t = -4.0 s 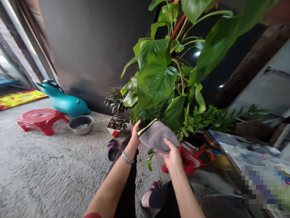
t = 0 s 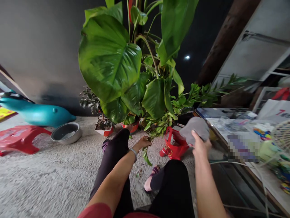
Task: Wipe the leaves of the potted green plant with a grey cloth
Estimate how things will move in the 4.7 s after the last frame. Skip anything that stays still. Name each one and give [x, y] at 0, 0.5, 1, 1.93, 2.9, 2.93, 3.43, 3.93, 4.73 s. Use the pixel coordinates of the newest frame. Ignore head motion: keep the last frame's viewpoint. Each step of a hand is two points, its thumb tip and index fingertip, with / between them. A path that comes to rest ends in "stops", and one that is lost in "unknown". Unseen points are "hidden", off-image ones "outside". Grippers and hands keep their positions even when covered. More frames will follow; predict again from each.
grey cloth with yellow trim: [195, 130] [178, 140] [160, 153] [185, 131] [146, 173] [147, 177] [166, 168] [156, 176] [158, 182]
left hand: [153, 144]/[150, 140] [152, 136]/[151, 134] [149, 134]/[149, 132] [147, 140]/[149, 135] [146, 136]/[146, 136] [146, 137]/[146, 136] [146, 153]/[147, 152] unknown
right hand: [190, 129]/[196, 131] [181, 142]/[186, 140] [163, 160]/[164, 151] [185, 137]/[189, 135] [151, 179]/[150, 171] [153, 180]/[153, 172] [175, 173]/[171, 170] [166, 183]/[164, 171] [162, 178]/[159, 172]

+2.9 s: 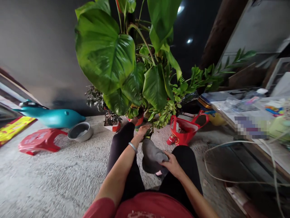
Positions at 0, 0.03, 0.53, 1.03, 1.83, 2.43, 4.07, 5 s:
grey cloth with yellow trim: [153, 157] [154, 160] [171, 151] [162, 158] [165, 164] [166, 52] [133, 134] [150, 123]
left hand: [150, 127]/[151, 126] [151, 127]/[151, 126] [152, 141]/[152, 140] unknown
right hand: [158, 162]/[157, 155] [160, 162]/[159, 156] [179, 154]/[176, 152] [171, 163]/[169, 154] [168, 160]/[166, 156] [180, 62]/[174, 61] [133, 125]/[135, 122] unknown

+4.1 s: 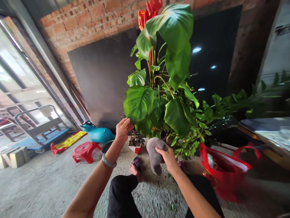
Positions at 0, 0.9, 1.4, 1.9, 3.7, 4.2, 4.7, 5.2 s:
grey cloth with yellow trim: [156, 153] [172, 144] [181, 139] [165, 164] [185, 116] [174, 137] [172, 156] hidden
left hand: [132, 117]/[130, 119] [145, 128]/[143, 129] [145, 130]/[144, 131] [147, 138]/[147, 139] [182, 117]/[179, 108] [171, 136]/[171, 127] [167, 152]/[172, 142] unknown

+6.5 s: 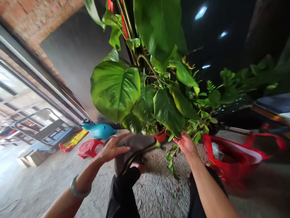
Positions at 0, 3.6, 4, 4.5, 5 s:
grey cloth with yellow trim: [135, 150] [169, 189] [178, 76] [156, 140] [153, 156]
left hand: [129, 145]/[130, 135] [167, 183]/[176, 171] [163, 105]/[160, 83] [147, 145]/[149, 132] [142, 156]/[147, 147]
right hand: [178, 132]/[182, 131] [184, 137]/[190, 137] stops

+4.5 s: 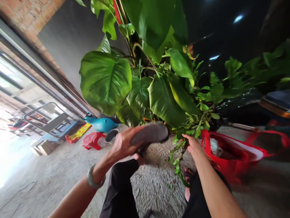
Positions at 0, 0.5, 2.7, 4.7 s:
grey cloth with yellow trim: [150, 135] [149, 150] [181, 98] [141, 111]
left hand: [141, 140]/[143, 128] [139, 150]/[144, 141] [166, 112]/[167, 95] [133, 117]/[133, 105]

